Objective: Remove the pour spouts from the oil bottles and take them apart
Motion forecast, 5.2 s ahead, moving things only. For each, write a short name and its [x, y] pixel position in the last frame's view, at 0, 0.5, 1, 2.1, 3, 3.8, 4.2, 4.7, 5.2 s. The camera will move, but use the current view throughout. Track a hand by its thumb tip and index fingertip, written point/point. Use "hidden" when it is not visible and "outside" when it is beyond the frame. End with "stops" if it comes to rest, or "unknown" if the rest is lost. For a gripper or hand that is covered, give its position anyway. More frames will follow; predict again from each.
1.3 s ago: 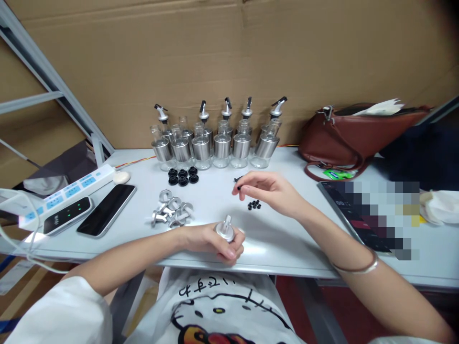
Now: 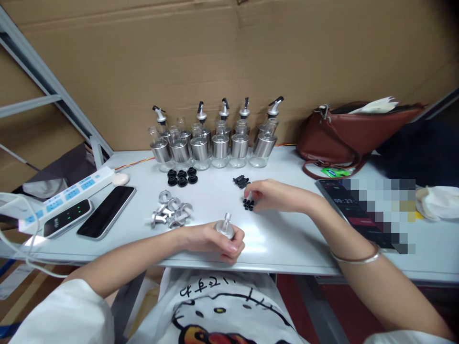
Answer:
silver spout body: [225, 227] [225, 227] [225, 227] [227, 207] hidden [226, 198] stops
black ribbed stopper: hidden hidden hidden [223, 219] [222, 203] [232, 198] stops
left hand: [237, 253]/[227, 249] [237, 254]/[228, 248] [237, 254]/[228, 248] [230, 208]/[234, 223] [220, 188]/[239, 218] [228, 193]/[226, 203] [226, 193]/[225, 199] [224, 204]/[223, 200] [230, 209]/[224, 197]
right hand: [256, 209]/[246, 201] [254, 206]/[244, 206] [248, 207]/[243, 210] [231, 200]/[227, 202] [231, 199]/[221, 199] [234, 190]/[238, 194] [232, 194]/[235, 198] [234, 191]/[245, 208] [231, 195]/[237, 201]

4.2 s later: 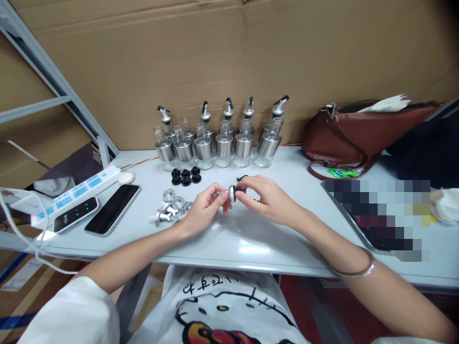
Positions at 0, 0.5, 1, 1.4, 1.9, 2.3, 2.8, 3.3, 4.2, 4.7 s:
silver spout body: [230, 194] [232, 200] [231, 197] [233, 198] [233, 194] [229, 196] [224, 203] [221, 201] [138, 222] [181, 212]
black ribbed stopper: [238, 193] [240, 196] [237, 196] [239, 197] [239, 193] [239, 196] [232, 204] [229, 203] [204, 171] [201, 172]
left hand: [230, 192]/[228, 199] [227, 204]/[226, 199] [233, 208]/[227, 196] [231, 206]/[229, 201] [227, 201]/[229, 195] [226, 199]/[225, 199] [220, 197]/[212, 211] [220, 197]/[206, 211] [152, 217]/[156, 211] [181, 222]/[185, 216]
right hand: [235, 193]/[238, 197] [237, 191]/[248, 207] [234, 194]/[240, 200] [235, 194]/[246, 207] [236, 196]/[240, 199] [235, 200]/[236, 198] [231, 206]/[234, 209] [230, 208]/[232, 207] [207, 173]/[202, 171] [190, 215]/[186, 209]

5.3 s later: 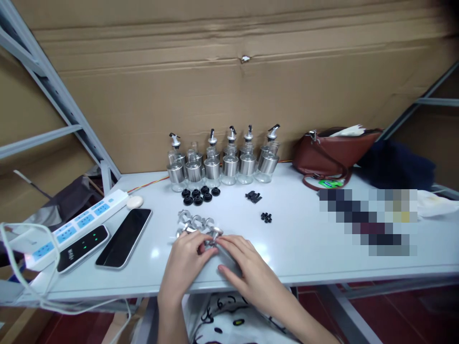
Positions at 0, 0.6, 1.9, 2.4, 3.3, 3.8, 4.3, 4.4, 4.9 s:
glass oil bottle with steel sleeve: [268, 155] [268, 155] [282, 129] [255, 247] [247, 277] [263, 290] [247, 257] [257, 263] [263, 271]
silver pour spout with black stopper: [272, 135] [272, 135] [301, 100] [274, 218] [257, 202] [274, 219] [299, 224] [278, 228] [291, 222]
black spout flip lever: [274, 127] [274, 127] [306, 91] [280, 205] [265, 192] [275, 201] [304, 213] [281, 216] [296, 205]
left hand: [214, 246]/[213, 244] [216, 247]/[216, 254] [252, 281]/[254, 276] [277, 281]/[227, 222] [251, 304]/[280, 285] [246, 333]/[279, 305] [259, 282]/[266, 257] [271, 293]/[266, 255] [272, 315]/[258, 244]
right hand: [223, 266]/[214, 243] [224, 267]/[214, 246] [288, 107]/[288, 114] [263, 219]/[253, 203] [259, 196]/[248, 208] [291, 201]/[257, 224] [264, 226]/[276, 220] [254, 240]/[266, 227] [259, 242]/[271, 223]

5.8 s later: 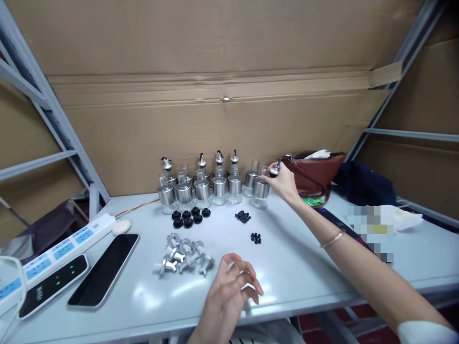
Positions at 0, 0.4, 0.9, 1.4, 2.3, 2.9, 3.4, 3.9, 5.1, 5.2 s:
glass oil bottle with steel sleeve: [261, 188] [252, 184] stops
silver pour spout with black stopper: [275, 169] [264, 170] [242, 237] [231, 258] [235, 271] [235, 273] [234, 276] [235, 278] [228, 274] [229, 274]
black spout flip lever: [278, 163] [267, 166] [248, 226] [233, 247] [239, 257] [241, 260] [241, 261] [241, 261] [257, 222] [255, 224]
left hand: [237, 282]/[240, 263] [237, 279]/[239, 263] [230, 259]/[234, 247] [224, 254]/[236, 253] [229, 268]/[236, 267] [240, 272]/[236, 275] [239, 274]/[233, 280] [238, 274]/[234, 283] [222, 264]/[233, 274] [222, 264]/[233, 275]
right hand: [261, 177]/[270, 171] [254, 171]/[260, 170] [232, 239]/[244, 216] [226, 263]/[227, 235] [236, 272]/[234, 250] [241, 275]/[233, 252] [242, 273]/[231, 254] [242, 267]/[231, 258] [263, 219]/[259, 228] [259, 220]/[256, 228]

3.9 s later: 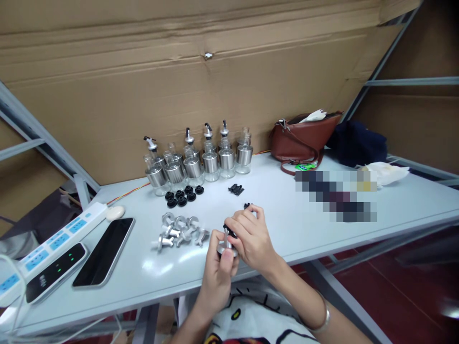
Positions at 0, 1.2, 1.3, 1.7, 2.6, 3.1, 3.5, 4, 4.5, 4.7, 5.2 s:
silver pour spout with black stopper: [227, 246] [219, 243] [220, 243] [221, 244] [220, 243] [218, 240] [223, 245] [229, 244] [234, 241] [232, 240] [212, 237]
black spout flip lever: [230, 230] [249, 193] [247, 195] [248, 191] [242, 192] stops
small black nozzle tip: hidden [219, 222] [220, 222] [223, 222] [222, 222] [228, 225] hidden hidden hidden hidden [237, 221]
left hand: [228, 242]/[227, 249] [212, 235]/[225, 242] [212, 235]/[225, 243] [215, 237]/[227, 245] [210, 236]/[227, 245] [208, 229]/[233, 247] [208, 237]/[234, 251] [228, 257]/[234, 240] [238, 254]/[233, 233] [230, 250]/[229, 236] [201, 231]/[221, 233]
right hand: [231, 236]/[223, 228] [255, 189]/[252, 198] [251, 191]/[249, 198] [250, 187]/[245, 190] [244, 187]/[243, 192] [233, 225]/[229, 231] [235, 231]/[234, 240] [239, 221]/[243, 238] [240, 217]/[252, 235] [240, 219]/[251, 236] [241, 223]/[238, 227]

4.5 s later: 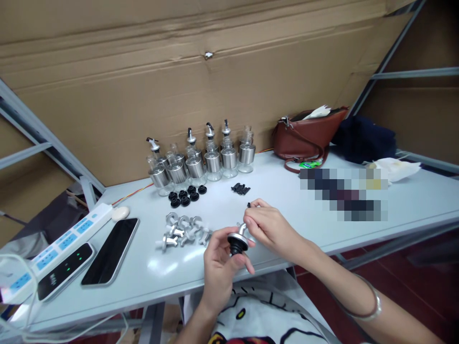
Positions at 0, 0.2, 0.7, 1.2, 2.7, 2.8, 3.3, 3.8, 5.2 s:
silver pour spout with black stopper: [238, 240] [236, 240] [216, 236] [221, 238] [221, 232] [220, 229] [221, 228] [221, 228] [227, 216]
small black nozzle tip: hidden hidden [241, 220] [269, 204] [259, 203] [257, 202] [260, 204] [259, 206] hidden
left hand: [242, 253]/[236, 232] [234, 250]/[233, 235] [205, 230]/[225, 232] [209, 233]/[223, 233] [213, 233]/[220, 226] [215, 232]/[219, 224] [220, 232]/[219, 225] [219, 233]/[219, 225] [227, 240]/[220, 212]
right hand: [244, 216]/[256, 234] [244, 218]/[255, 235] [244, 222]/[242, 226] [269, 207]/[271, 208] [266, 204]/[258, 205] [265, 204]/[257, 204] [266, 202]/[258, 206] [266, 204]/[259, 208] [233, 228]/[236, 223]

